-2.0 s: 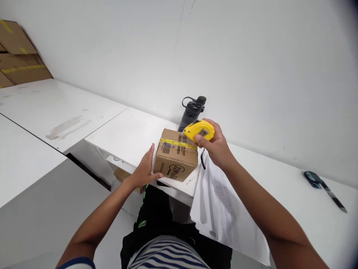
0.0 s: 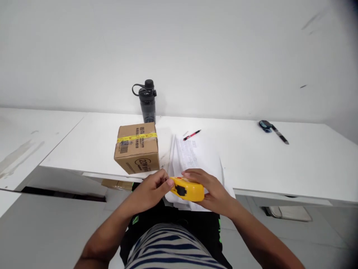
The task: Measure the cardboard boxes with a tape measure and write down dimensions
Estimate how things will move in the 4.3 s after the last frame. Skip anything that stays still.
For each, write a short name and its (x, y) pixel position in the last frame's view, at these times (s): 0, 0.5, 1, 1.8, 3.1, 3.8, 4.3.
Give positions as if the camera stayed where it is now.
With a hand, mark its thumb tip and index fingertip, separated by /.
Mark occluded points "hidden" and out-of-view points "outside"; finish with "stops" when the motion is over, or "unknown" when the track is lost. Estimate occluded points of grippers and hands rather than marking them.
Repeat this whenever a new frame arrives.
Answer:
yellow tape measure: (187, 190) (189, 138) (183, 138) stops
red and black pen: (192, 135) (192, 135) (214, 124) (209, 140) (211, 140) stops
left hand: (171, 179)/(163, 188) (184, 129)/(187, 133) (179, 130)/(181, 135) (182, 133)/(183, 137) (188, 135)/(186, 132) (183, 135)/(181, 134) (185, 133)/(183, 130)
right hand: (187, 195)/(184, 176) (196, 142)/(193, 128) (207, 127)/(203, 130) (195, 139)/(198, 146) (198, 139)/(203, 146) stops

